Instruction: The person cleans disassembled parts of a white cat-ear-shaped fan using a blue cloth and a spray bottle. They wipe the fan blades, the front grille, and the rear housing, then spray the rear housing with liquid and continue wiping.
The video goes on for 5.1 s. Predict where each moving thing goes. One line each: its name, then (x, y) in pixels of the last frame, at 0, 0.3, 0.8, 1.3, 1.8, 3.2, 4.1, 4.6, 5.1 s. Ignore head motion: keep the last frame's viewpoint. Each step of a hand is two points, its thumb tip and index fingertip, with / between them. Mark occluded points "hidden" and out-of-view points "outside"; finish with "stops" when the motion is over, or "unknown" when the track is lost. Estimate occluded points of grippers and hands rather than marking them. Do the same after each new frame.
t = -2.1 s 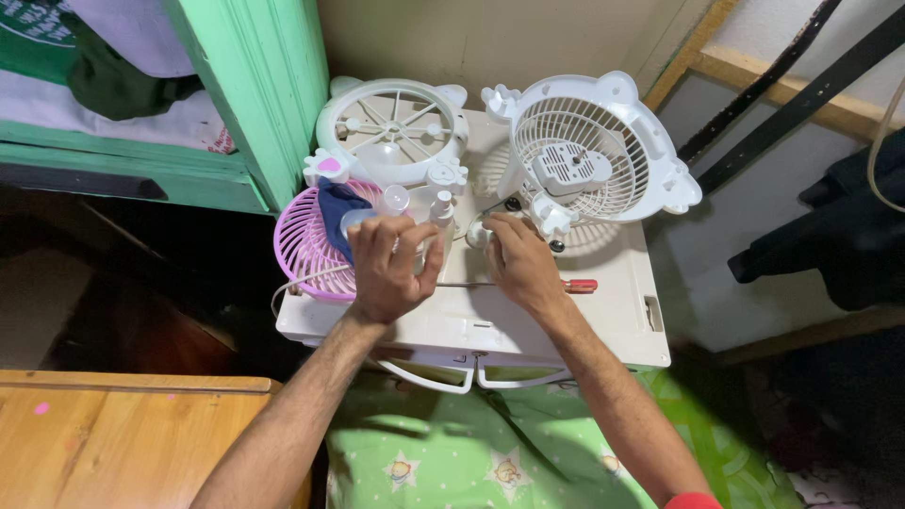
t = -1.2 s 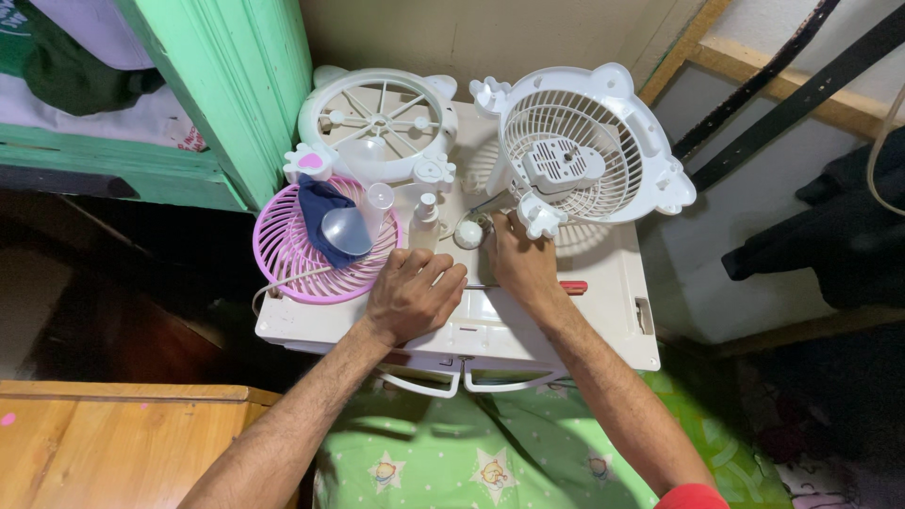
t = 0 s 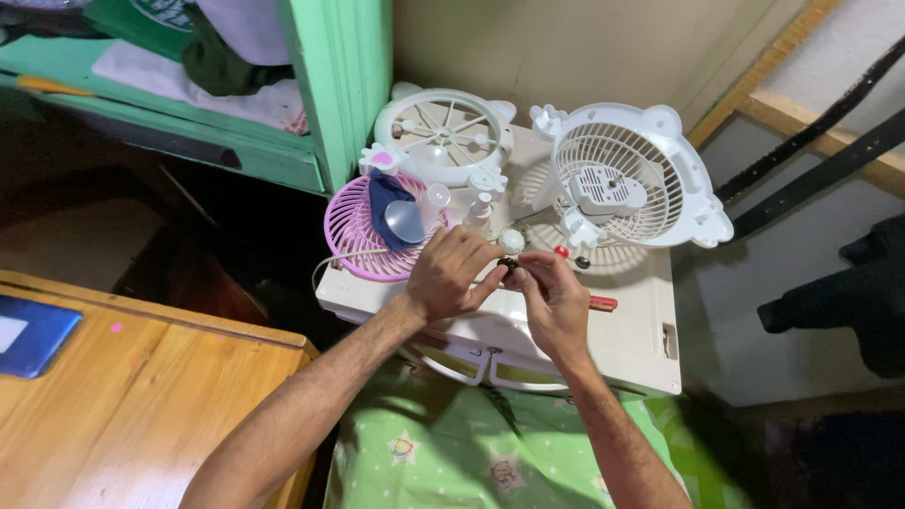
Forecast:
small black plastic knob: (509, 264) (477, 261) (325, 204) (321, 196) (308, 188) (293, 182) (326, 187) hidden hidden
dark blue cloth: (387, 206) (387, 206) (370, 194) (363, 182) (346, 193) (370, 207) (376, 200) (371, 219) (375, 213)
left hand: (502, 268)/(498, 253) (463, 267)/(458, 257) (323, 207)/(317, 208) (320, 200)/(316, 202) (307, 193)/(306, 197) (289, 187)/(296, 192) (324, 193)/(320, 197) (339, 197)/(336, 201) (335, 199)/(328, 190)
right hand: (520, 271)/(523, 258) (495, 268)/(492, 252) (370, 229)/(371, 204) (369, 206)/(363, 199) (341, 186)/(343, 176) (362, 183)/(357, 174) (378, 165)/(360, 179) (356, 189)/(354, 194) (356, 192)/(351, 194)

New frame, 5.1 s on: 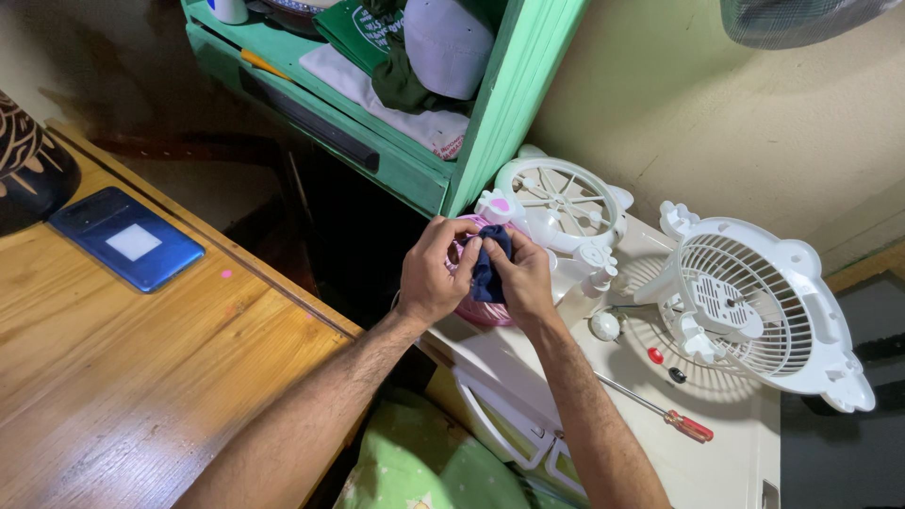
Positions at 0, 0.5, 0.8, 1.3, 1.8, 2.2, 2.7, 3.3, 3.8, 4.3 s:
small black plastic knob: hidden hidden (467, 220) (473, 229) (479, 237) hidden hidden hidden (451, 220) hidden
dark blue cloth: (489, 264) (485, 268) (494, 249) (487, 261) (488, 263) (491, 259) (482, 256) (474, 248) (482, 248) (476, 257)
left hand: (479, 241)/(473, 231) (479, 247)/(471, 245) (457, 227)/(458, 226) (482, 244)/(479, 248) (468, 239)/(471, 242) (477, 239)/(476, 236) (463, 233)/(470, 246) (466, 229)/(459, 231) (441, 214)/(439, 221) (464, 230)/(459, 235)
right hand: (490, 240)/(483, 240) (493, 238)/(485, 250) (517, 226)/(493, 229) (494, 239)/(492, 238) (509, 234)/(490, 249) (487, 245)/(492, 239) (491, 252)/(485, 230) (492, 232)/(478, 217) (483, 237)/(491, 219) (473, 248)/(487, 233)

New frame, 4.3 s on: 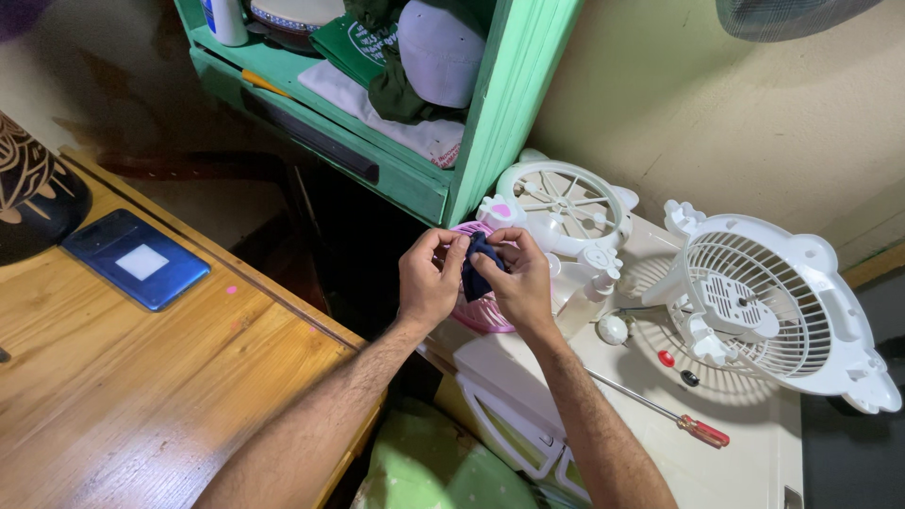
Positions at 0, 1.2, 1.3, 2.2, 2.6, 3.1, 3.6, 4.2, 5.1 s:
small black plastic knob: hidden (480, 244) (480, 245) (466, 239) (473, 243) (478, 247) (477, 250) (583, 268) (716, 293)
left hand: (465, 240)/(461, 245) (477, 252)/(473, 249) (476, 253)/(474, 248) (456, 238)/(453, 235) (463, 241)/(461, 239) (471, 245)/(471, 241) (471, 252)/(470, 245) (542, 276)/(541, 263) (719, 298)/(727, 277)
right hand: (476, 257)/(489, 242) (495, 248)/(489, 239) (498, 244)/(488, 237) (470, 280)/(470, 271) (481, 257)/(487, 235) (488, 253)/(486, 232) (488, 260)/(487, 241) (588, 273)/(594, 263) (725, 293)/(717, 284)

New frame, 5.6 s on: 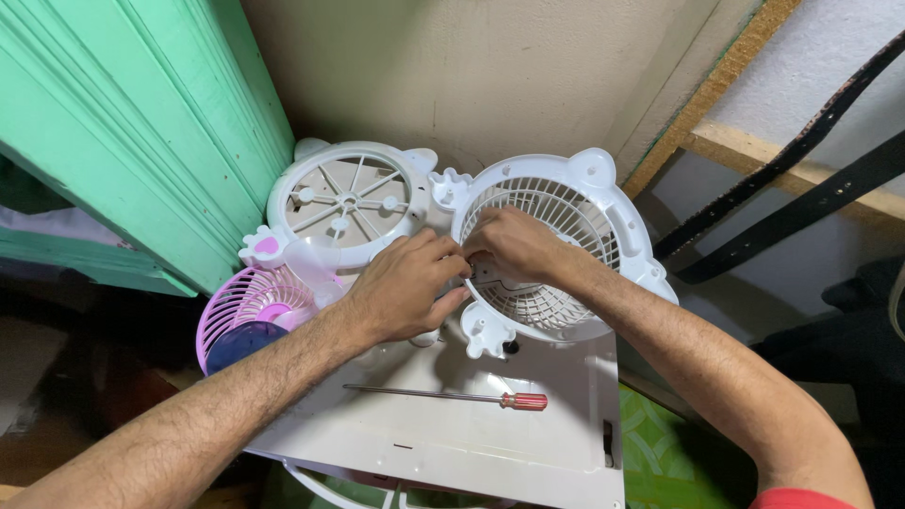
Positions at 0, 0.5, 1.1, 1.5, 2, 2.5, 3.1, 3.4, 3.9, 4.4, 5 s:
translucent three-blade fan propeller: (308, 269) (308, 269) (308, 269) (308, 269) (308, 269) (308, 269) (308, 269) (308, 269) (308, 269) (317, 288) (327, 310)
left hand: (462, 298)/(460, 277) (461, 300)/(458, 279) (462, 299)/(460, 278) (461, 298)/(459, 281) (458, 300)/(455, 283) (458, 300)/(454, 280) (462, 294)/(455, 272) (461, 291)/(454, 269) (453, 303)/(453, 276) (339, 357)/(332, 336) (309, 334)/(285, 312)
right hand: (479, 265)/(466, 260) (469, 269)/(466, 267) (486, 282)/(476, 278) (487, 278)/(481, 276) (492, 296)/(468, 280) (489, 299)/(458, 280) (482, 293)/(482, 264) (483, 292)/(476, 260) (487, 293)/(478, 263) (428, 360)/(424, 326) (337, 400)/(352, 338)

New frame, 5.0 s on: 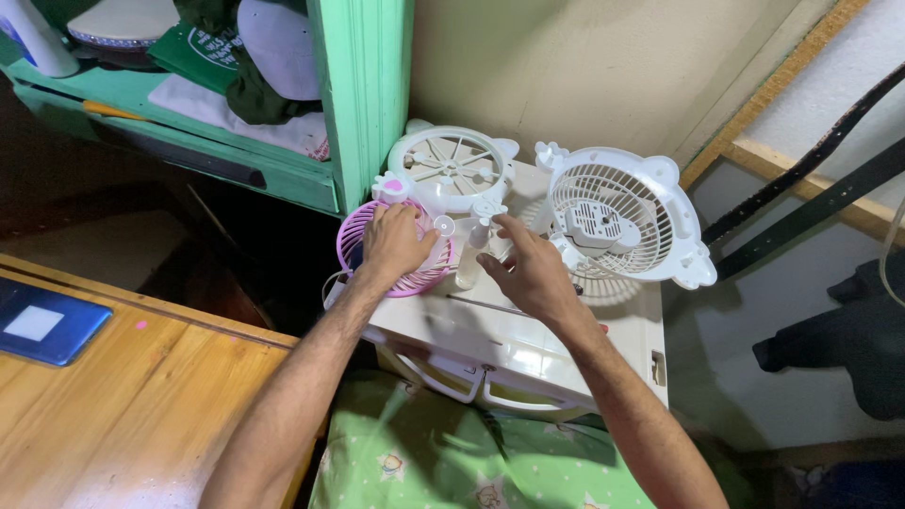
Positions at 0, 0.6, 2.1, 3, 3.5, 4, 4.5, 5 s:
translucent three-blade fan propeller: (441, 228) (452, 220) (467, 241) (464, 239) (453, 228) (453, 226) (470, 256) (457, 240)
small clear spray bottle: (471, 257) (476, 258) (519, 299) (531, 296) (519, 306) (507, 312) (511, 285) (548, 304)
left hand: (437, 235)/(417, 218) (453, 218)/(440, 218) (459, 250)/(456, 238) (440, 229)/(456, 237) (415, 221)/(447, 217) (408, 221)/(456, 223) (432, 235)/(474, 244) (469, 269)/(445, 231)
right hand: (481, 262)/(496, 219) (468, 261)/(484, 231) (551, 259)/(509, 282) (549, 267)/(526, 296) (511, 284)/(515, 307) (496, 291)/(501, 311) (516, 253)/(507, 279) (577, 262)/(535, 287)

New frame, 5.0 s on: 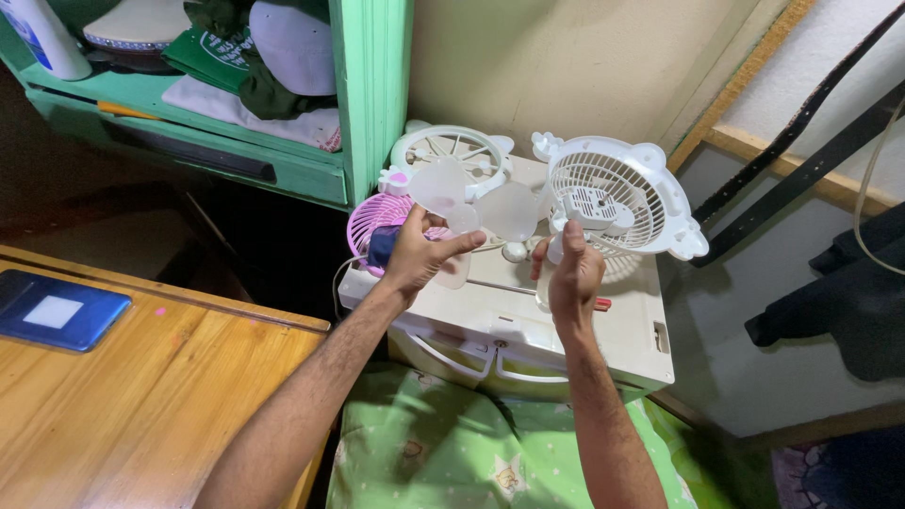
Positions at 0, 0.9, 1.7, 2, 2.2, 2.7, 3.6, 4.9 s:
dark blue cloth: (385, 246) (385, 246) (385, 246) (385, 246) (385, 246) (385, 246) (385, 246) (490, 211)
translucent three-blade fan propeller: (462, 219) (452, 229) (447, 228) (450, 234) (450, 238) (429, 214) (383, 193) (474, 201)
small clear spray bottle: (550, 271) (534, 261) (504, 279) (507, 273) (511, 265) (512, 230) (495, 233) hidden
left hand: (476, 240)/(451, 211) (431, 226)/(478, 242) (432, 225)/(476, 229) (442, 238)/(479, 241) (441, 238)/(478, 243) (435, 228)/(427, 215) (375, 197)/(373, 188) (465, 215)/(484, 211)
right hand: (575, 226)/(537, 256) (544, 229)/(520, 265) (507, 245)/(493, 277) (519, 240)/(496, 275) (522, 229)/(499, 265) (498, 233)/(507, 216) (498, 216)/(520, 185) (493, 227)/(496, 195)

